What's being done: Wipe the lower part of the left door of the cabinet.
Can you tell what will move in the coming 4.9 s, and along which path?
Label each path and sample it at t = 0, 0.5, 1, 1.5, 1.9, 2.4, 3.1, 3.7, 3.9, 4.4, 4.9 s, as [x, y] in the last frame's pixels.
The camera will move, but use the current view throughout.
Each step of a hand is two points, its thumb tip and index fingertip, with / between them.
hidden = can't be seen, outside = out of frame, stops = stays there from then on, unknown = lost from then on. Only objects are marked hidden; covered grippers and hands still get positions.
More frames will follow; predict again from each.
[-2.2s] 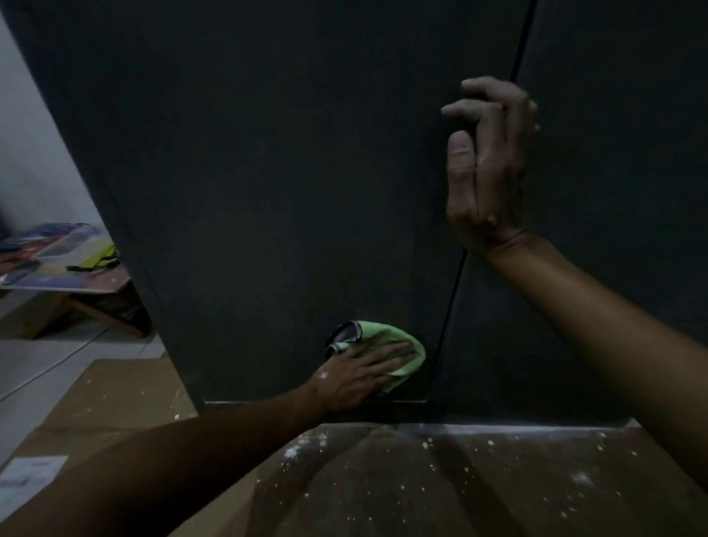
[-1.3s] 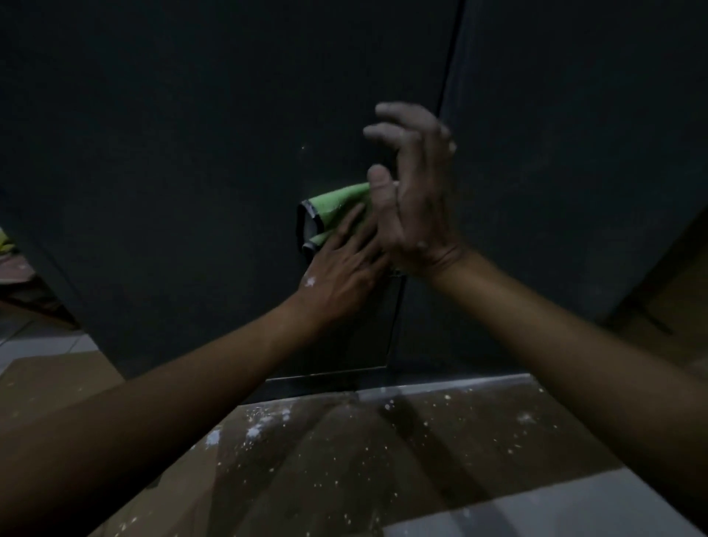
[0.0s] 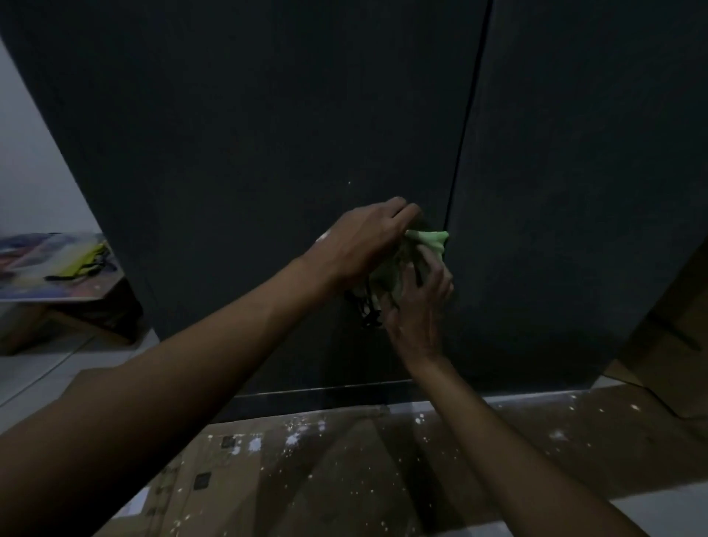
green cleaning cloth with dark trim: [398, 268] [395, 259] [378, 273] [294, 332] [243, 275] [241, 372] [219, 366] [314, 284] [343, 259] [333, 378] [398, 310]
left hand: [399, 236]/[418, 209] [286, 302]/[295, 283] [229, 362]/[228, 325] [209, 359]/[200, 319] [152, 357]/[134, 321] [179, 391]/[156, 347] [174, 404]/[158, 364] [210, 387]/[199, 340] [231, 376]/[222, 328] [252, 381]/[247, 332] [265, 383]/[264, 333]
right hand: [382, 282]/[407, 254] [382, 262]/[408, 230] [346, 295]/[367, 264] [307, 355]/[274, 332] [257, 290]/[225, 257] [258, 379]/[213, 378] [230, 375]/[188, 368] [341, 295]/[305, 267] [359, 282]/[336, 240] [342, 400]/[309, 377] [414, 328]/[395, 291]

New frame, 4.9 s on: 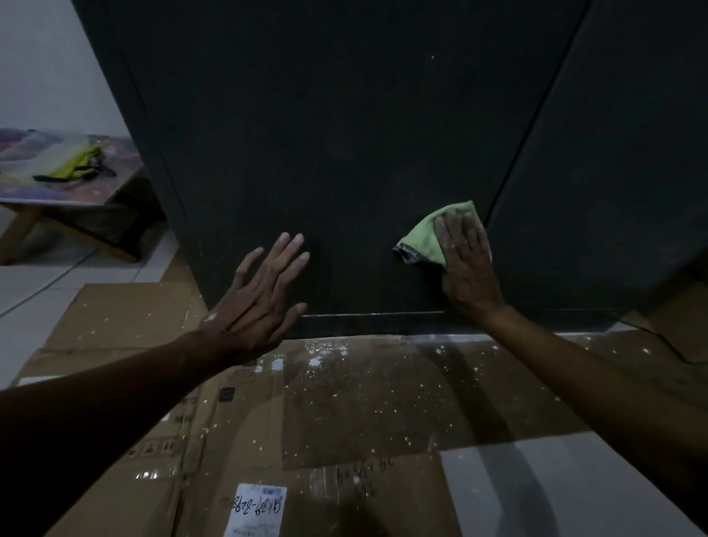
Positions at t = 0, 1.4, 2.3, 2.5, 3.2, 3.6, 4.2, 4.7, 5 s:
green cleaning cloth with dark trim: [442, 236] [262, 251] outside [364, 98] outside outside outside hidden hidden
left hand: [301, 302]/[300, 249] [220, 276]/[201, 217] [267, 116]/[223, 18] [257, 144]/[217, 56] outside outside unknown
right hand: [455, 257]/[445, 214] [261, 273]/[217, 248] outside [378, 122]/[335, 69] outside outside outside unknown

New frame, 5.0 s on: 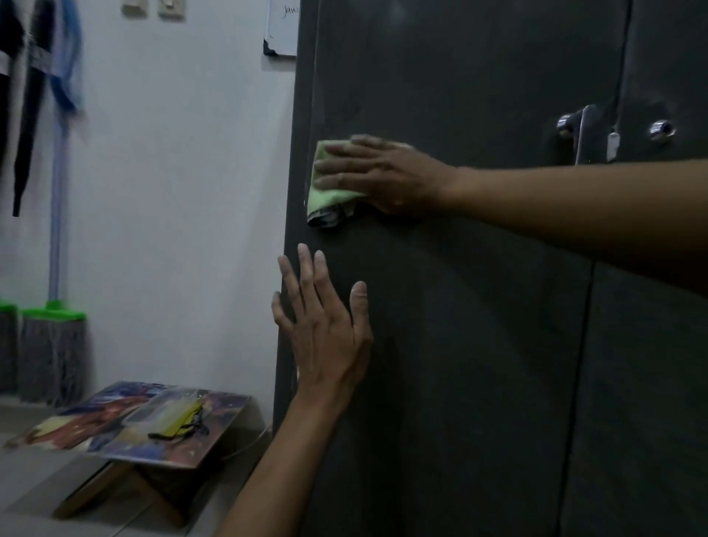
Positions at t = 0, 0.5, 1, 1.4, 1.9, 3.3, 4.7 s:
green cleaning cloth with dark trim: [347, 179] [399, 178] [535, 205] [479, 302] [478, 330] [466, 477] [380, 198]
left hand: [355, 285]/[316, 252] [366, 290]/[327, 257] [398, 287]/[358, 250] [434, 294]/[397, 258] [463, 354]/[444, 330] [450, 430]/[445, 422] [365, 148]/[357, 179]
right hand: [354, 193]/[316, 173] [396, 199]/[381, 161] [521, 215]/[551, 179] [479, 327]/[465, 280] [473, 345]/[467, 311] [444, 425]/[442, 404] [429, 215]/[427, 258]

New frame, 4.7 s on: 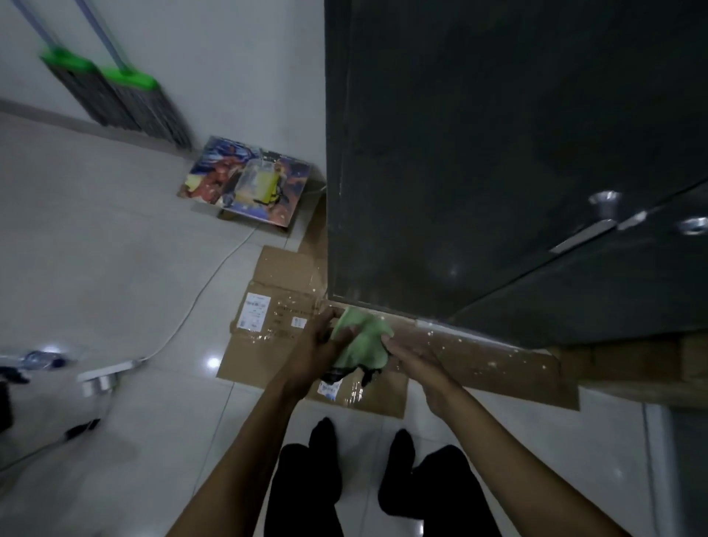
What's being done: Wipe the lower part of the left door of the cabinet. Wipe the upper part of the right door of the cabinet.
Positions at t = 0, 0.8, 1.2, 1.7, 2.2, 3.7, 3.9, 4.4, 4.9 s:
green cleaning cloth with dark trim: [360, 341] [279, 274] [222, 190] [182, 102] [190, 31] hidden hidden hidden hidden
left hand: [357, 323]/[354, 321] [232, 259]/[232, 263] [175, 195]/[140, 183] [132, 87]/[137, 64] [164, 14]/[167, 6] unknown
right hand: [382, 335]/[376, 347] [304, 254]/[305, 240] [263, 188]/[265, 165] [195, 122]/[253, 79] [211, 34]/[224, 33] unknown

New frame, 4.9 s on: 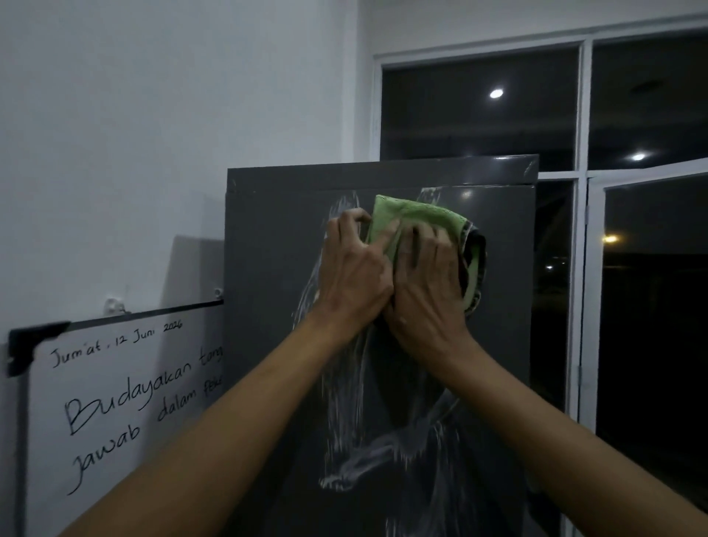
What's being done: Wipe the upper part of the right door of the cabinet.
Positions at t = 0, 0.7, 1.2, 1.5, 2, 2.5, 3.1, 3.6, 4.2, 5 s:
green cleaning cloth with dark trim: [425, 246] [431, 256] [410, 227] [333, 208] [435, 201] [501, 237] [434, 214] [384, 212] [260, 203] [316, 230]
left hand: [380, 252]/[390, 218] [347, 246]/[342, 227] [335, 252]/[324, 234] [291, 252]/[282, 235] [343, 239]/[330, 224] [392, 239]/[378, 225] [368, 249]/[352, 231] [305, 264]/[289, 247] [226, 266]/[209, 249] [231, 272]/[218, 260]
right hand: [386, 273]/[418, 221] [407, 288]/[408, 235] [387, 258]/[383, 206] [310, 240]/[304, 193] [417, 231]/[419, 178] [467, 269]/[478, 208] [408, 244]/[409, 187] [364, 246]/[351, 197] [242, 233]/[224, 199] [310, 259]/[288, 217]

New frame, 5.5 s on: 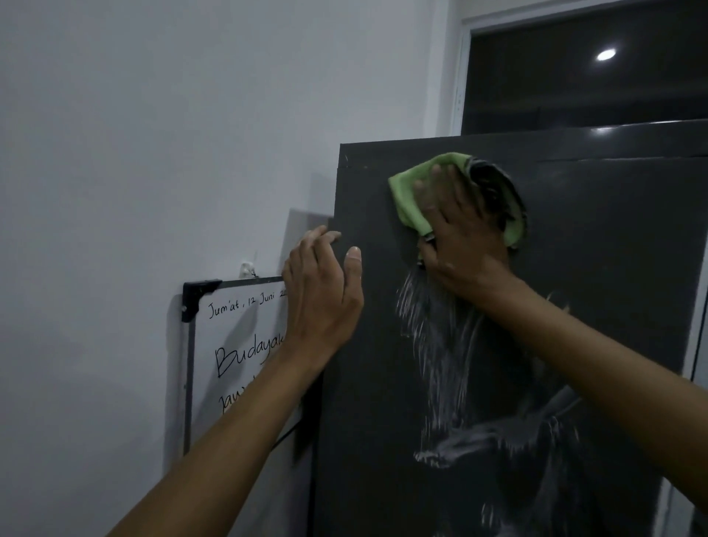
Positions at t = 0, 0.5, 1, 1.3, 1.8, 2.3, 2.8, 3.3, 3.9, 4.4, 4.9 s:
green cleaning cloth with dark trim: [458, 204] [515, 216] [636, 240] [628, 180] [625, 339] [556, 279] [419, 273] [585, 304] [444, 267] [396, 317] [448, 248]
left hand: [351, 249]/[337, 237] [413, 261]/[397, 245] [415, 282]/[399, 264] [414, 274]/[399, 258] [457, 291]/[440, 274] [416, 296]/[400, 274] [370, 309]/[352, 283] [408, 304]/[387, 277] [357, 312]/[339, 287] [358, 314]/[340, 289] [344, 314]/[326, 289]
right hand: [427, 235]/[424, 177] [495, 252]/[495, 194] [584, 263]/[611, 198] [577, 205]/[595, 144] [576, 360]/[590, 300] [507, 299]/[529, 242] [397, 305]/[391, 252] [549, 333]/[567, 270] [414, 295]/[411, 244] [386, 347]/[361, 308] [423, 277]/[412, 231]

